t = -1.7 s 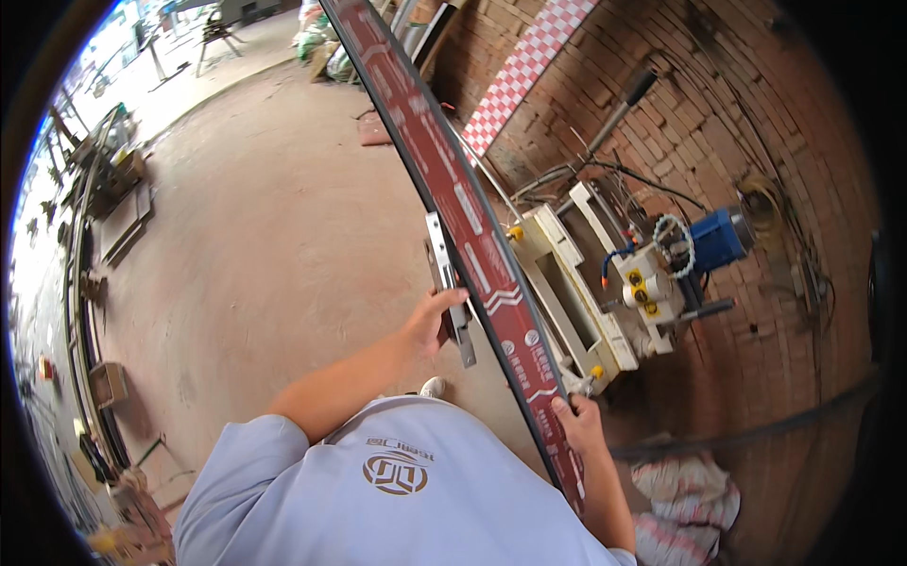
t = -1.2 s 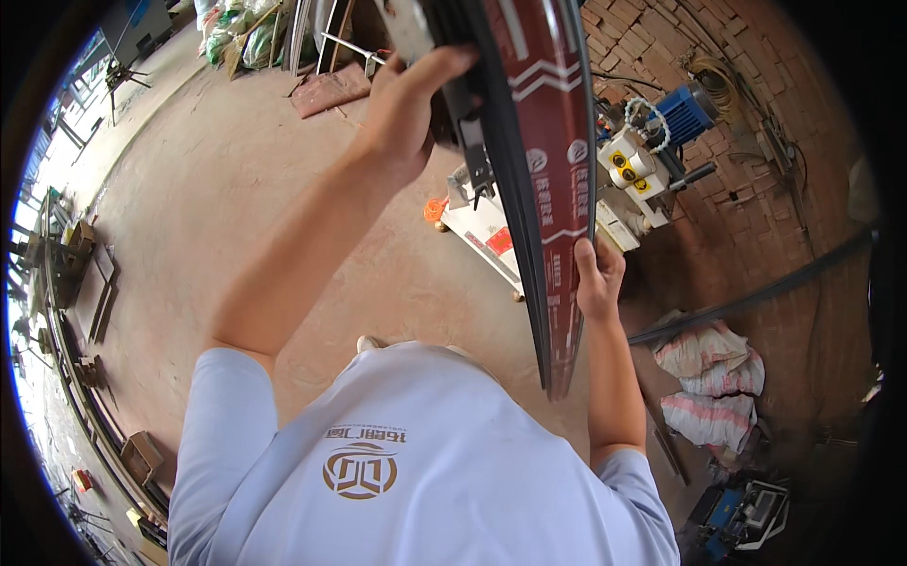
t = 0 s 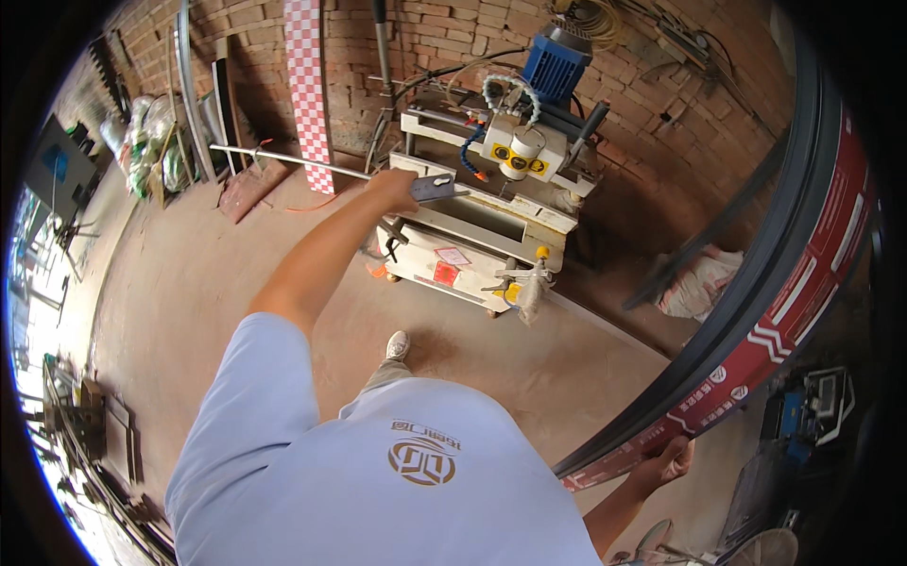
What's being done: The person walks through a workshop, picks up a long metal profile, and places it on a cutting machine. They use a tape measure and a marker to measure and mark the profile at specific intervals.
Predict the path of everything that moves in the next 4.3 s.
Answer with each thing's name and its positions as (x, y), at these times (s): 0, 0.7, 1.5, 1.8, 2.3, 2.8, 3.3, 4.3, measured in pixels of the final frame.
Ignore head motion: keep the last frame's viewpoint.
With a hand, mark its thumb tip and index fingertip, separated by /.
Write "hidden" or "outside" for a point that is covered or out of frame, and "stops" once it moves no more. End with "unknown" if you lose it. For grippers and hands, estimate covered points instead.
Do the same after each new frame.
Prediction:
long dark metal profile with red film: (772, 304) (806, 438) (734, 514) (745, 477) (723, 300) (347, 127) (90, 268) (113, 280)
left hand: (412, 209)/(409, 190) (400, 205)/(408, 190) (415, 196)/(426, 182) (452, 207)/(466, 190) (674, 388)/(675, 251) (379, 287)/(361, 156) (55, 318)/(78, 240) (73, 351)/(118, 256)
right hand: (686, 441)/(673, 428) (681, 504)/(683, 509) (684, 551)/(692, 540) (698, 515)/(710, 494) (669, 372)/(645, 368) (349, 304)/(362, 302) (123, 322)/(146, 247) (153, 348)/(184, 281)

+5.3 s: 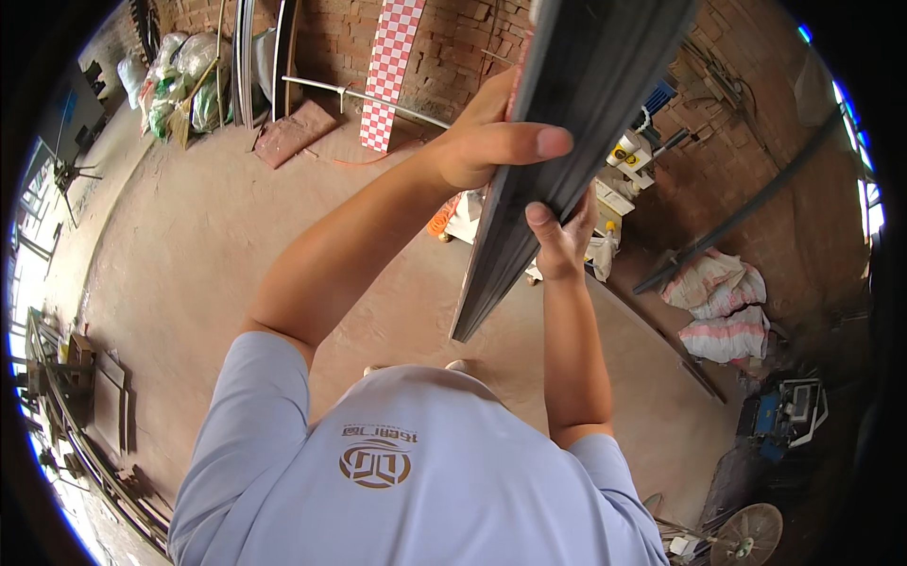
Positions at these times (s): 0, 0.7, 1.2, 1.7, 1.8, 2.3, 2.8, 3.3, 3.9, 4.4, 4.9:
long dark metal profile with red film: (574, 99) (555, 132) (364, 129) (308, 157) (302, 154) (242, 166) (216, 178) (249, 186) (367, 200) (384, 212) (342, 192)
left hand: (555, 143)/(606, 101) (529, 132)/(535, 115) (303, 154)/(344, 120) (257, 190)/(298, 170) (253, 194)/(294, 178) (211, 212)/(246, 182) (193, 213)/(227, 165) (221, 219)/(280, 179) (297, 210)/(347, 181) (316, 237)/(353, 215) (300, 259)/(342, 231)
right hand: (531, 208)/(559, 152) (495, 227)/(573, 189) (376, 250)/(455, 186) (319, 263)/(366, 199) (314, 266)/(356, 203) (328, 298)/(357, 237) (422, 315)/(401, 304) (532, 286)/(506, 253) (692, 282)/(684, 193) (663, 206)/(552, 66) (510, 74)/outside

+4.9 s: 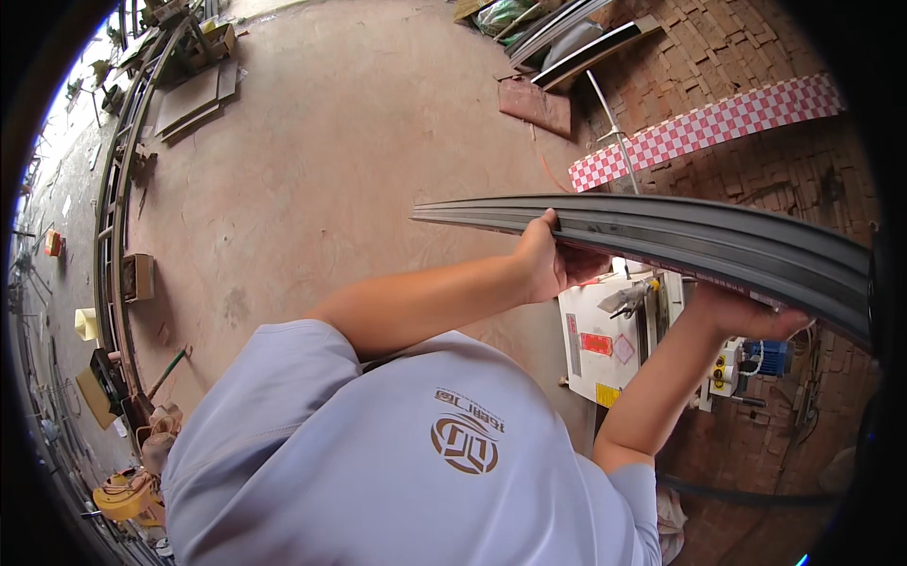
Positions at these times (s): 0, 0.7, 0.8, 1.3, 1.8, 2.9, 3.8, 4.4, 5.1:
long dark metal profile with red film: (673, 238) (701, 165) (696, 143) (507, 111) (383, 83) (638, 118) (648, 348) (635, 357) (645, 327)
left hand: (553, 211)/(598, 234) (514, 207)/(508, 174) (535, 235)/(516, 141) (501, 196)/(471, 140) (408, 157)/(384, 107) outside (647, 254)/(642, 227) (634, 280)/(629, 289) (643, 266)/(636, 283)
right hand: (808, 323)/(820, 249) (785, 203)/(762, 127) (770, 160)/(740, 96) (737, 99)/(706, 40) (539, 320)/(534, 325) (532, 203)/(586, 161) (613, 399)/(619, 374) (623, 420)/(620, 415) (646, 385)/(632, 398)

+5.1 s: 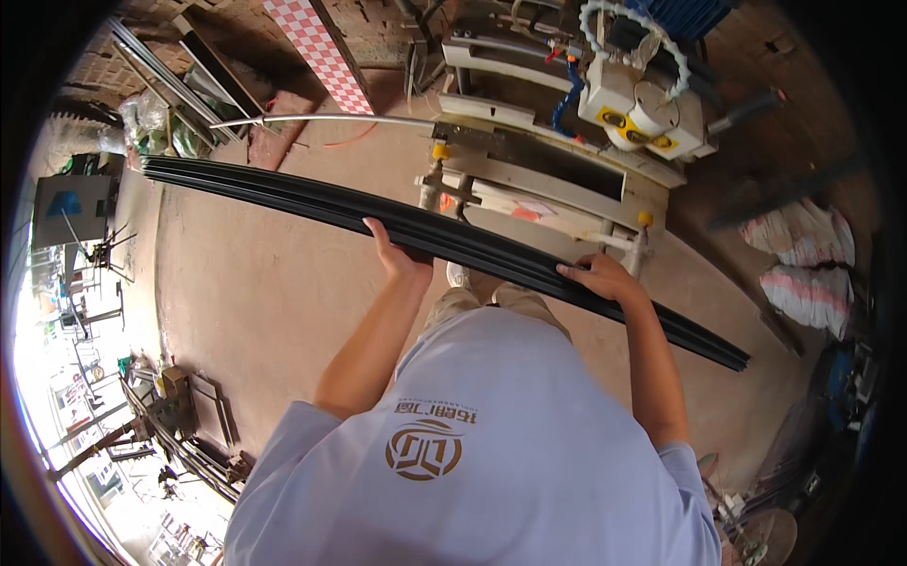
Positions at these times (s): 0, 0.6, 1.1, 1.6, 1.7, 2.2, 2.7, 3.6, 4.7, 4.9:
long dark metal profile with red film: (461, 243) (482, 225) (484, 224) (543, 243) (539, 242) (516, 228) outside stops
left hand: (364, 223)/(405, 211) (409, 207)/(445, 209) (421, 209)/(441, 210) (438, 209)/(451, 227) (440, 209)/(454, 225) (454, 211)/(469, 239) (436, 160)/(498, 165) (482, 160)/(495, 182) (501, 316)/(508, 311) (496, 303)/(497, 296)
right hand: (561, 271)/(583, 271) (574, 242)/(589, 236) (571, 238)/(589, 240) (564, 238)/(587, 248) (564, 237)/(587, 248) (573, 217)/(582, 207) (495, 211)/(488, 175) (528, 260)/(553, 229) (376, 452)/(375, 453) (372, 419)/(375, 423)

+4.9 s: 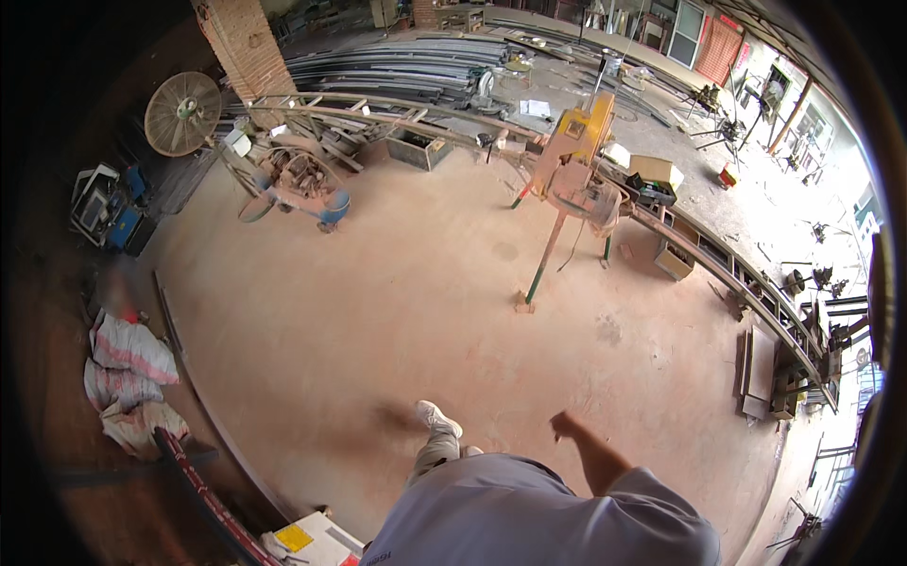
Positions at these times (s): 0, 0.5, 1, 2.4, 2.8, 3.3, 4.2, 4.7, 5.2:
black and white tape measure: (483, 140) (483, 140) (483, 140) hidden (463, 147) (350, 147) (293, 311) (267, 399) (307, 532)
thin black marker: hidden (489, 150) (489, 150) hidden hidden hidden hidden hidden (365, 522)
left hand: (383, 538)/(384, 536) (353, 350)/(348, 348) (365, 341)/(370, 344) (362, 245)/(361, 250) (376, 210)/(372, 210) (361, 166)/(353, 175) (301, 310)/(311, 331) (297, 400)/(307, 397) (329, 514)/(335, 504)
right hand: (554, 440)/(555, 430) (553, 364)/(548, 355) (527, 307)/(527, 307) (488, 170)/(492, 164) (463, 170)/(468, 169) (356, 164)/(367, 174) (306, 319)/(298, 320) (252, 409)/(247, 410) (275, 525)/(272, 525)

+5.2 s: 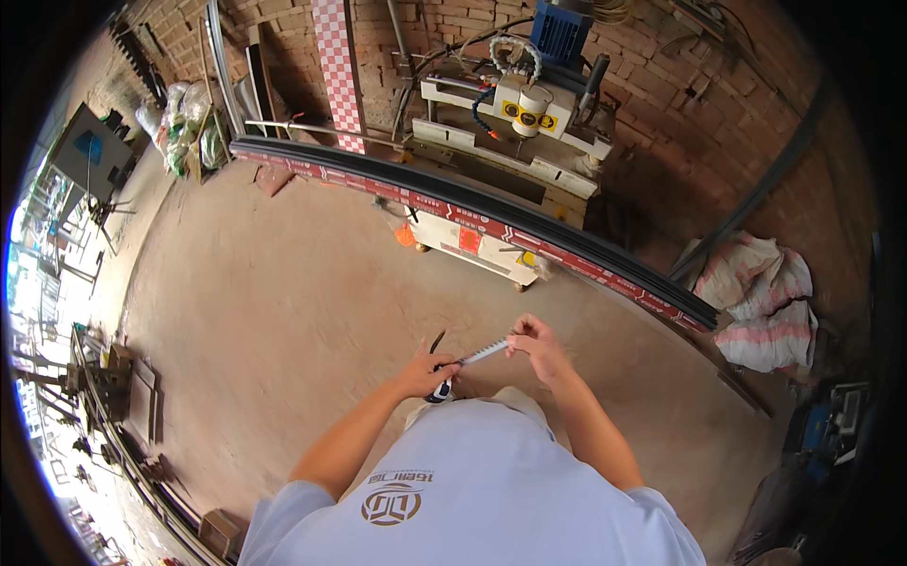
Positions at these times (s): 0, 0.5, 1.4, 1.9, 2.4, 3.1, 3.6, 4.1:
black and white tape measure: (441, 388) (363, 352) (332, 263) (331, 237) (305, 258) hidden hidden hidden
thin black marker: (437, 342) (375, 344) hidden hidden hidden hidden hidden hidden
left hand: (456, 369)/(455, 378) (360, 336)/(366, 349) (334, 244)/(340, 258) (343, 216)/(345, 227) (315, 237)/(316, 249) (329, 264)/(331, 278) (333, 259)/(332, 267) (335, 255)/(332, 263)
right hand: (512, 341)/(518, 336) (473, 228)/(473, 231) (434, 178)/(436, 179) (449, 192)/(452, 194) (442, 180)/(448, 162) (437, 181)/(447, 167) (431, 176)/(443, 164) (429, 178)/(432, 179)

